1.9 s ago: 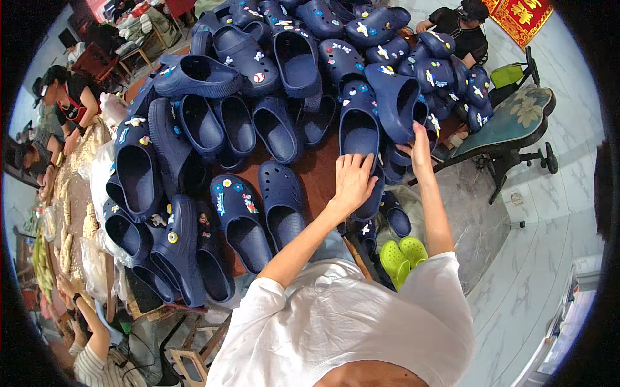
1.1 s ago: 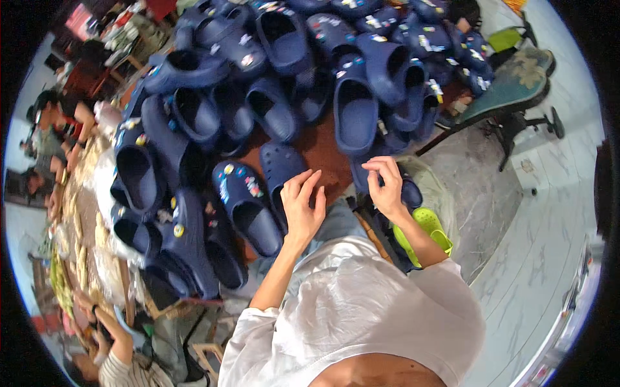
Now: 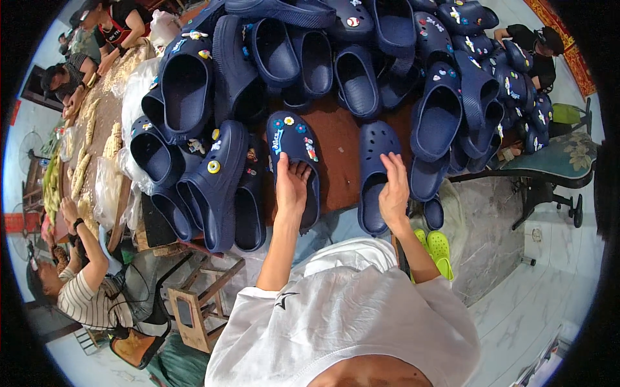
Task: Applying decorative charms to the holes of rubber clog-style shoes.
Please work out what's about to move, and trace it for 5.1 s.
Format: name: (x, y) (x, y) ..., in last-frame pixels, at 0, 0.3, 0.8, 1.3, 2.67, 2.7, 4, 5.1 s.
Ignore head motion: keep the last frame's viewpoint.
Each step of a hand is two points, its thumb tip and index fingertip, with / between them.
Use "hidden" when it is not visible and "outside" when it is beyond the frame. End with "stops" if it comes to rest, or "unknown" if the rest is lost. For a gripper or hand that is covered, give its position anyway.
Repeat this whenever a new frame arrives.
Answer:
navy clog with Alice and flower charms: (294, 166) (301, 171) (313, 180) (308, 180) (308, 186) stops
navy clog with yellow and green charms: (217, 184) (217, 184) (217, 184) (217, 184) (219, 177) (220, 175) (332, 69) (332, 69)
left hand: (281, 154)/(293, 149) (285, 163)/(298, 157) (301, 181)/(317, 172) (321, 179)/(322, 176) (234, 217)/(222, 214) (233, 217)/(222, 214) (295, 75)/(301, 66) (238, 211)/(224, 193)
right hand: (391, 181)/(385, 156) (401, 171)/(399, 144) (330, 176)/(335, 160) (328, 169)/(329, 157) (328, 183)/(327, 168) (329, 182)/(328, 168) (339, 181)/(338, 167) (337, 179)/(334, 166)

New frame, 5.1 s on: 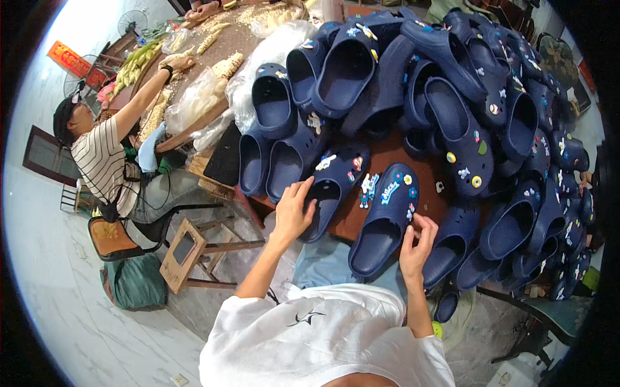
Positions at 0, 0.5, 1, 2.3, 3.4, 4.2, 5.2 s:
navy clog with Alice and flower charms: (385, 219) (385, 219) (385, 219) (386, 217) (395, 224) stops
navy clog with pink and white charms: (331, 189) (324, 198) (267, 100) (283, 81) stops
black and white ball charm: (440, 187) (440, 187) (440, 187) (437, 181) (382, 175) stops
left hand: (312, 200)/(311, 177) (297, 200)/(302, 184) (241, 113)/(234, 100) (369, 225)/(368, 205) (379, 231)/(382, 208) (411, 191)/(409, 177) (409, 184)/(407, 175)
right hand: (411, 227)/(416, 216) (409, 232)/(413, 220) (410, 233)/(412, 221) (434, 197)/(439, 181) (408, 213)/(425, 203) (417, 193)/(423, 191) (414, 189)/(423, 186)

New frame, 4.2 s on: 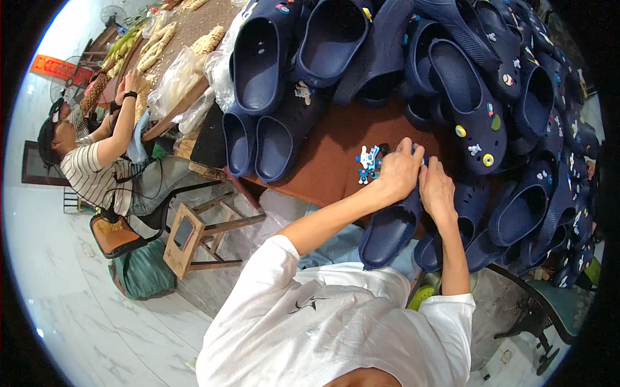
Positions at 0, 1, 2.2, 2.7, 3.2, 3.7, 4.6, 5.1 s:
blue Alice lettering charm: hidden hidden hidden (403, 170) hidden hidden (382, 158) (382, 158)
left hand: (416, 167)/(414, 151) (413, 158)/(411, 149) (408, 165)/(405, 156) (410, 174)/(403, 163) (407, 174)/(402, 160) (394, 165)/(399, 159) (408, 205)/(414, 190) (408, 199)/(412, 192)
right hand: (422, 168)/(429, 166) (420, 164)/(429, 161) (423, 149)/(430, 156) (435, 145)/(433, 149) (381, 129)/(383, 134) (418, 188)/(433, 179) (420, 186)/(433, 190) (424, 190)/(432, 189)

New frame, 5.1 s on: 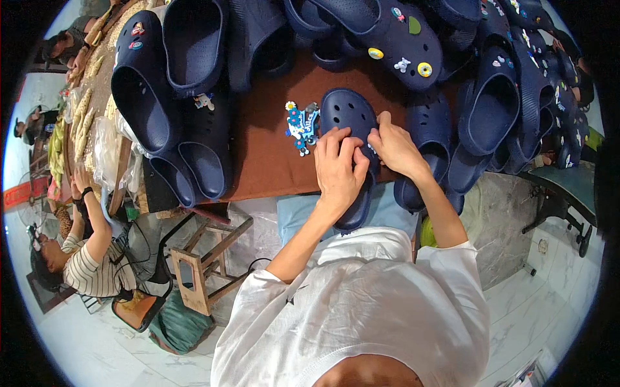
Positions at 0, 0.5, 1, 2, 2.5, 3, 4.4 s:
navy clog with Alice and flower charms: (349, 155) (347, 155) (347, 155) (350, 151) (342, 166) (371, 136) (378, 126)
small pale bunny charm: (369, 145) (369, 145) (373, 135) (379, 119) (339, 105) (299, 94) (299, 94)
left hand: (355, 151)/(356, 142) (357, 150)/(356, 141) (373, 158)/(369, 140) (359, 167)/(352, 143) (327, 168)/(335, 147) (356, 133)/(367, 114) (412, 174)/(425, 162)
right hand: (372, 131)/(381, 125) (372, 106)/(371, 99) (324, 91)/(324, 87) (381, 112)/(380, 114) (327, 97)/(326, 93) (427, 172)/(427, 165) (506, 181)/(509, 183)

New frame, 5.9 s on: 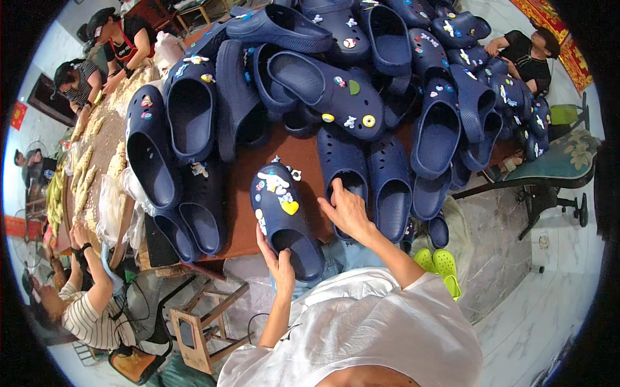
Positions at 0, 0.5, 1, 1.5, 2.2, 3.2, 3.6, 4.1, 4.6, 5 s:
navy clog with Alice and flower charms: (343, 174) (343, 203) (424, 106) (408, 88) stops
navy clog with yellow heart charm: (284, 220) (283, 218) (319, 214) (329, 205) (316, 200) (319, 207) stops
large white cartoon charm: (276, 184) (276, 184) (276, 184) (276, 184) (276, 184) (314, 165) stops
left hand: (287, 252)/(259, 224) (286, 251)/(259, 223) (312, 244)/(290, 212) (322, 227)/(301, 201) (311, 218)/(296, 189) (316, 160)/(312, 154) (308, 159)/(306, 158) stops
right hand: (321, 201)/(335, 190) (341, 225)/(353, 211) (420, 110)/(429, 108) (406, 110)/(422, 97) (322, 179)/(336, 162) (323, 173)/(331, 163) (316, 168)/(325, 152) (317, 169)/(324, 156) (314, 170)/(320, 155) (313, 165)/(322, 158)

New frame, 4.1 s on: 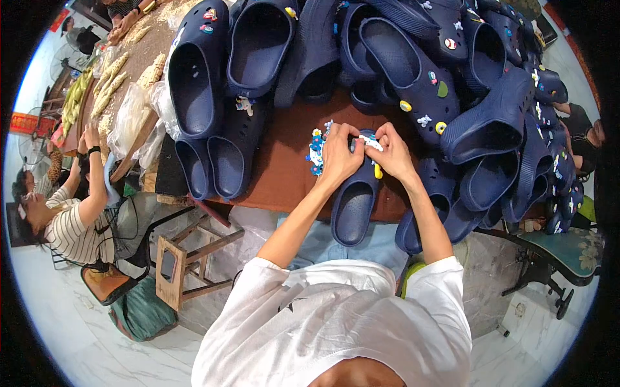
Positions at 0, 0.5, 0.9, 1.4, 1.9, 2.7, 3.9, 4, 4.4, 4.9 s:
large white cartoon charm: (372, 143) (371, 144) (373, 144) (361, 112) (349, 119) (329, 129) stops
left hand: (359, 140)/(354, 134) (361, 140)/(360, 136) (361, 140)/(357, 135) (364, 141)/(355, 135) (368, 141)/(359, 137) (365, 141)/(358, 136) (360, 141)/(356, 132) (358, 147)/(353, 132) (353, 150)/(345, 136) (353, 149)/(344, 139)
right hand: (366, 148)/(378, 139) (365, 150)/(376, 137) (366, 143)/(376, 140) (355, 114)/(360, 110) (362, 113)/(359, 110) (372, 151)/(384, 141) (372, 151)/(383, 138) (371, 149)/(379, 136) (362, 146)/(359, 136) (359, 144)/(364, 135)

